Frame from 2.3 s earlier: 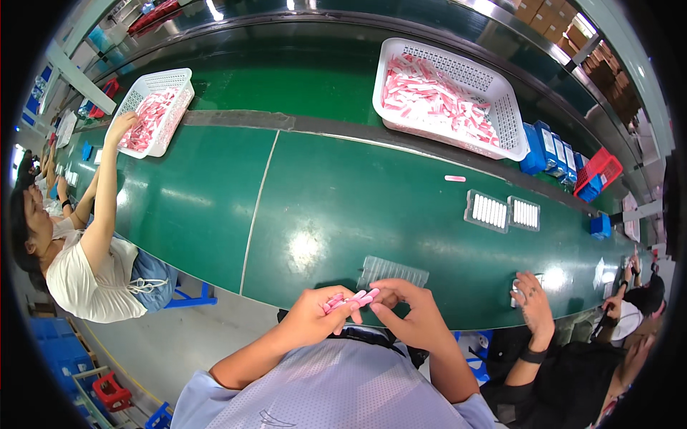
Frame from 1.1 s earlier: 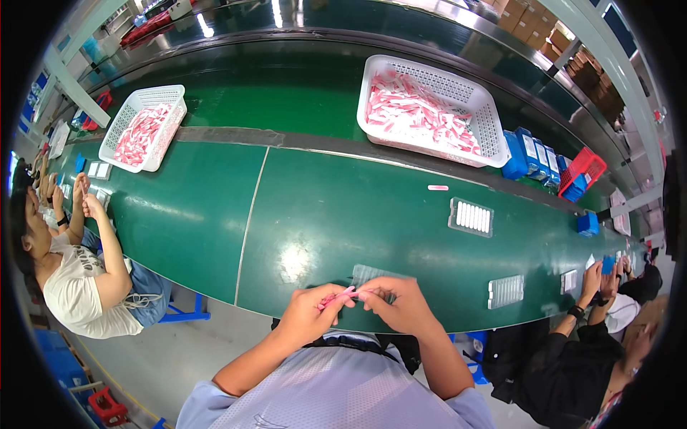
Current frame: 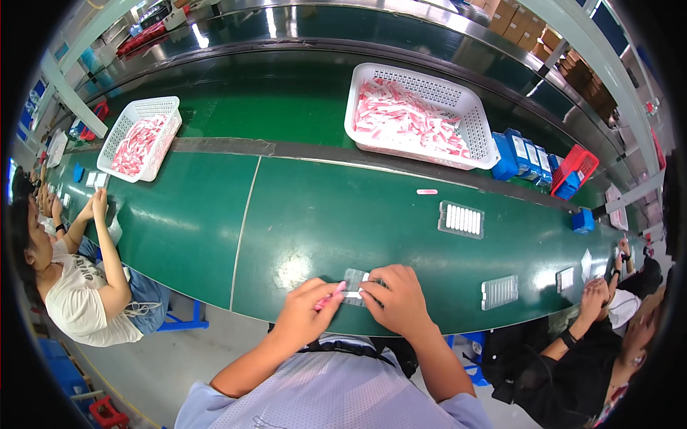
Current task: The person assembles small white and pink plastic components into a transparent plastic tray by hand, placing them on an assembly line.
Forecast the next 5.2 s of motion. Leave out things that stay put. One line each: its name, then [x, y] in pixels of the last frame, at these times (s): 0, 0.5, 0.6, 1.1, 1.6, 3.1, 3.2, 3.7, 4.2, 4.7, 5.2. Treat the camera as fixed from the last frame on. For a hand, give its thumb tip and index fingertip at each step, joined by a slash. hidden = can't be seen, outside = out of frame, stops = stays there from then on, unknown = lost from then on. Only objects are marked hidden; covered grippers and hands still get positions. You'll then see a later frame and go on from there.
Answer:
bunch of pink and white plastic pieces: [326, 299] [320, 304] [320, 304] [310, 308] [315, 311] [313, 309] [316, 313] [329, 314] [328, 314] stops
pink and white plastic piece: [365, 279] [349, 289] stops
left hand: [341, 298]/[343, 287] [335, 302]/[337, 296] [335, 301]/[337, 296] [327, 300]/[333, 297] [332, 303]/[338, 299] [328, 314]/[339, 296] [331, 319]/[343, 302] [342, 326]/[352, 319] [341, 326]/[350, 321] [343, 321]/[354, 319] [348, 319]/[353, 316]
right hand: [366, 298]/[366, 285] [369, 310]/[361, 292] [368, 310]/[361, 291] [365, 298]/[366, 285] [363, 297]/[364, 286] [369, 308]/[370, 294] [372, 304]/[372, 291] [369, 282]/[379, 273] [365, 288]/[382, 272] [358, 317]/[356, 311] [360, 317]/[354, 305]

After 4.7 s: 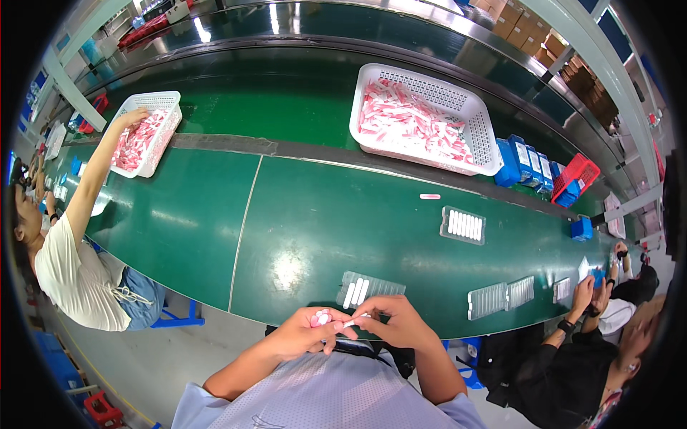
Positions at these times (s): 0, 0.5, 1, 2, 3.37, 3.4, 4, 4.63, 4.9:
bunch of pink and white plastic pieces: [321, 319] [323, 317] [322, 316] [329, 315] [333, 311] [334, 311] [324, 305] [322, 311] [344, 326]
pink and white plastic piece: [355, 321] [356, 317] [359, 311] [370, 293] stops
pink and white plastic piece: hidden hidden hidden [366, 316] [376, 295] stops
left hand: [343, 325]/[354, 323] [348, 324]/[353, 320] [348, 319]/[355, 316] [355, 320]/[359, 320] [343, 308]/[355, 294] [343, 308]/[354, 293] [341, 304]/[349, 288] [332, 319]/[350, 305] [358, 333]/[370, 333]
right hand: [359, 322]/[356, 316] [360, 321]/[355, 309] [370, 308]/[370, 302] [372, 317]/[374, 313] [390, 299]/[391, 290] [389, 300]/[391, 288] [383, 308]/[387, 284] [378, 326]/[379, 297] [374, 321]/[377, 307]

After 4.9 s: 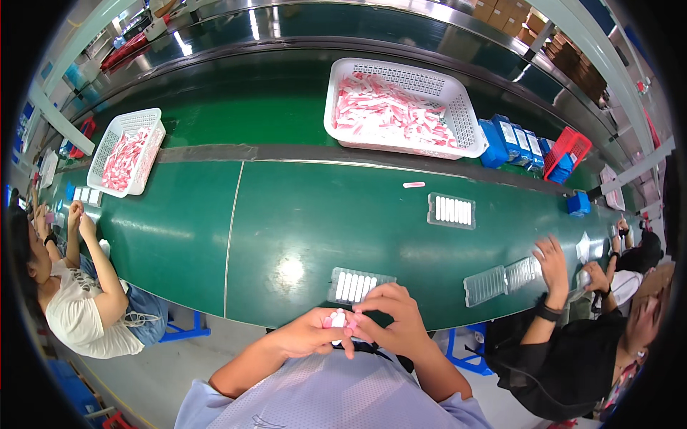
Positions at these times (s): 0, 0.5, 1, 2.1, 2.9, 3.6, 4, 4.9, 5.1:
bunch of pink and white plastic pieces: [337, 323] [322, 321] [319, 315] [353, 319] [305, 298] [291, 311] [306, 336] [285, 296] [280, 241]
pink and white plastic piece: [353, 323] [400, 288] [379, 292] [378, 291] [378, 291] [378, 291] [378, 291] hidden hidden
pink and white plastic piece: hidden hidden hidden [336, 202] [313, 182] stops
pink and white plastic piece: hidden hidden hidden [374, 316] [420, 282] [403, 286] [383, 292] hidden hidden
left hand: [352, 329]/[365, 328] [332, 333]/[350, 320] [332, 327]/[348, 312] [364, 332]/[374, 326] [322, 312]/[318, 309] [304, 304]/[303, 327] [315, 332]/[312, 350] [305, 298]/[303, 299] [299, 243]/[299, 227]
right hand: [367, 316]/[368, 301] [412, 278]/[409, 284] [380, 310]/[384, 304] [379, 311]/[376, 309] [429, 292]/[425, 283] [415, 295]/[413, 289] [384, 317]/[387, 300] [480, 265]/[496, 233] [490, 289]/[507, 266]

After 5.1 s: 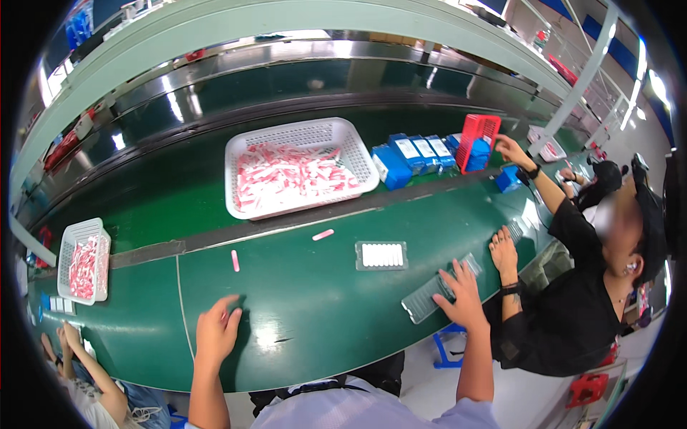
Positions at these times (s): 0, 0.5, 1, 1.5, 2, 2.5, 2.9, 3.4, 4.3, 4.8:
bunch of pink and white plastic pieces: [224, 316] [246, 330] [273, 345] [266, 309] [262, 309] [257, 301] [262, 301] [276, 315] [282, 318] [285, 320]
clear plastic tray: [426, 299] [336, 320] [309, 321] stops
clear plastic tray: [464, 270] [390, 312] [371, 312] stops
pink and white plastic piece: hidden hidden [292, 335] [295, 308] [306, 289] [295, 326] stops
left hand: [241, 314]/[236, 301] [239, 268]/[235, 257] [294, 342]/[295, 338] [281, 313]/[284, 310] [270, 304]/[286, 297] [267, 300]/[277, 289] [272, 310]/[281, 289] [287, 323]/[302, 310] [291, 326]/[303, 310] [293, 322]/[303, 323]
right hand: [438, 298]/[447, 270] [348, 332]/[375, 303] [304, 343]/[298, 332] [305, 318]/[306, 313] [316, 300]/[313, 297] [310, 341]/[308, 333] [301, 336]/[308, 315] [304, 311]/[306, 306] [307, 323]/[305, 317] [308, 325]/[303, 307]

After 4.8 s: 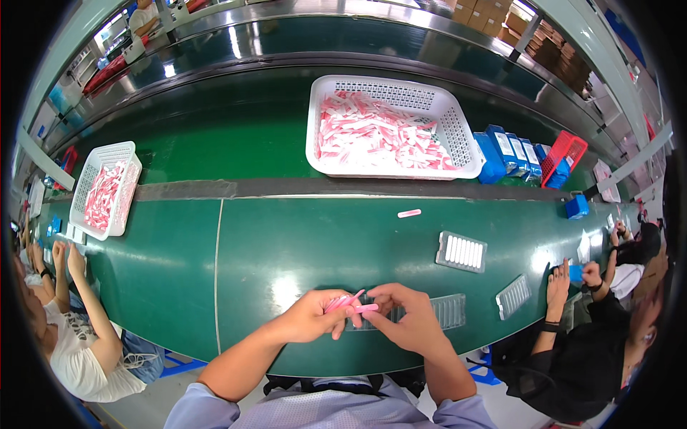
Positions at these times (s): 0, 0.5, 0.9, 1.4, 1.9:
bunch of pink and white plastic pieces: [343, 304] [338, 291] [340, 291] [315, 310] [334, 333]
pink and white plastic piece: hidden [357, 291] [360, 290] [369, 307] [369, 306]
left hand: [354, 309]/[362, 311] [348, 296]/[355, 302] [349, 296]/[358, 299] [331, 316]/[340, 295] [350, 339]/[361, 327]
right hand: [371, 316]/[371, 293] [384, 320]/[382, 314] [372, 331]/[374, 310] [380, 322]/[381, 315] [362, 328]/[363, 317]

